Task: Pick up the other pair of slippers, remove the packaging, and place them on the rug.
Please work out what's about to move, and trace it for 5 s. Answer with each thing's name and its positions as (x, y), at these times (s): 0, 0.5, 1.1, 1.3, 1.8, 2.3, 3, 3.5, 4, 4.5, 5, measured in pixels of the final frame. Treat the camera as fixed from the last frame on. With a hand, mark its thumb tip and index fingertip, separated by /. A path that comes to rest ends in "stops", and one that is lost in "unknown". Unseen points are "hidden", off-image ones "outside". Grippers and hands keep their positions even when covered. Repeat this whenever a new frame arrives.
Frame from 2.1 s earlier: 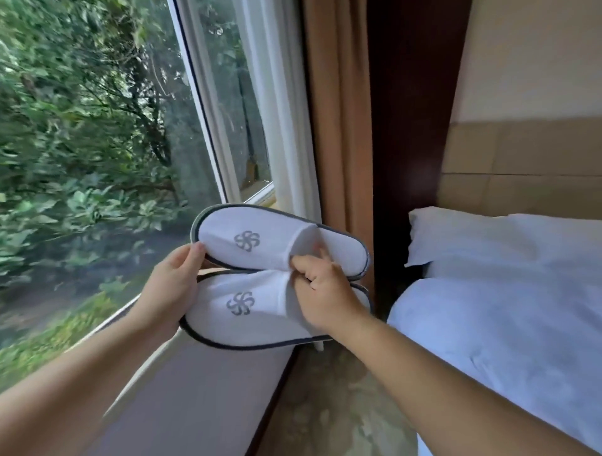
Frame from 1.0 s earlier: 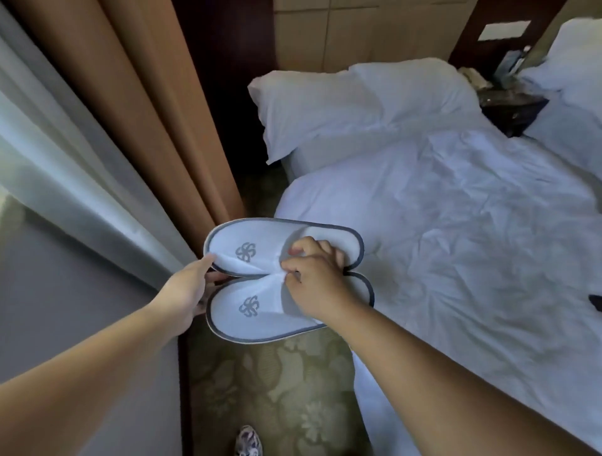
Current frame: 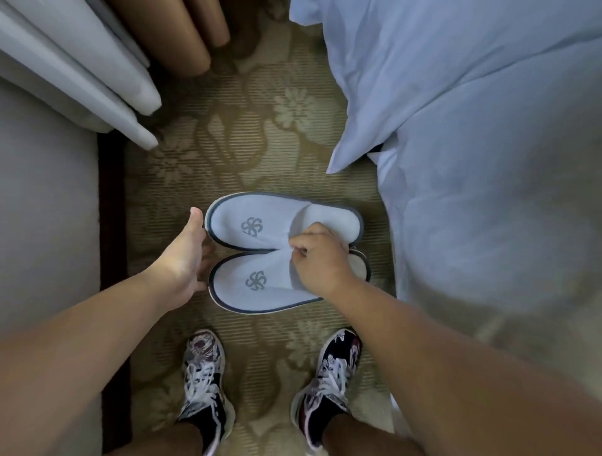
white slipper with grey trim: (284, 222) (312, 199) (310, 203) (311, 203) (315, 201) (318, 200) stops
white slipper with grey trim: (286, 279) (312, 233) (313, 235) (313, 235) (313, 235) (313, 235) (313, 235) (313, 235) (313, 235) (321, 234) (324, 230)
left hand: (198, 207)/(230, 224) (267, 188)/(278, 205) (276, 186)/(271, 199) (271, 171)/(266, 178) (273, 172)/(266, 180) (278, 169)/(273, 177) (282, 165)/(277, 175) (280, 165)/(276, 176) (271, 191)/(262, 215) (283, 194)/(281, 216) (285, 189)/(287, 212)
right hand: (299, 251)/(289, 254) (325, 213)/(328, 217) (327, 209)/(320, 204) (344, 181)/(348, 191) (353, 175)/(363, 197) (352, 172)/(367, 190) (355, 164)/(366, 177) (356, 166)/(366, 178) (354, 185)/(367, 210) (355, 193)/(370, 217) (357, 190)/(370, 211)

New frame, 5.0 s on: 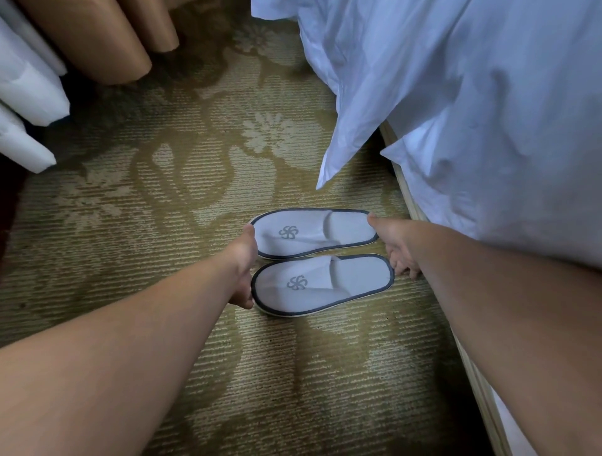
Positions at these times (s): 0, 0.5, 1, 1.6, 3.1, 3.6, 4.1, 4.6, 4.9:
left hand: (255, 219)/(262, 259) (256, 214)/(261, 255) (252, 217)/(257, 256) (254, 217)/(250, 255) (254, 178)/(247, 202) (252, 181)/(245, 204) (249, 184)/(240, 209) (262, 209)/(244, 243) (264, 218)/(257, 252)
right hand: (366, 214)/(388, 248) (368, 209)/(387, 240) (368, 206)/(386, 235) (370, 207)/(389, 236) (362, 177)/(380, 210) (360, 176)/(373, 214) (360, 176)/(373, 214) (371, 199)/(394, 230) (368, 208)/(387, 240)

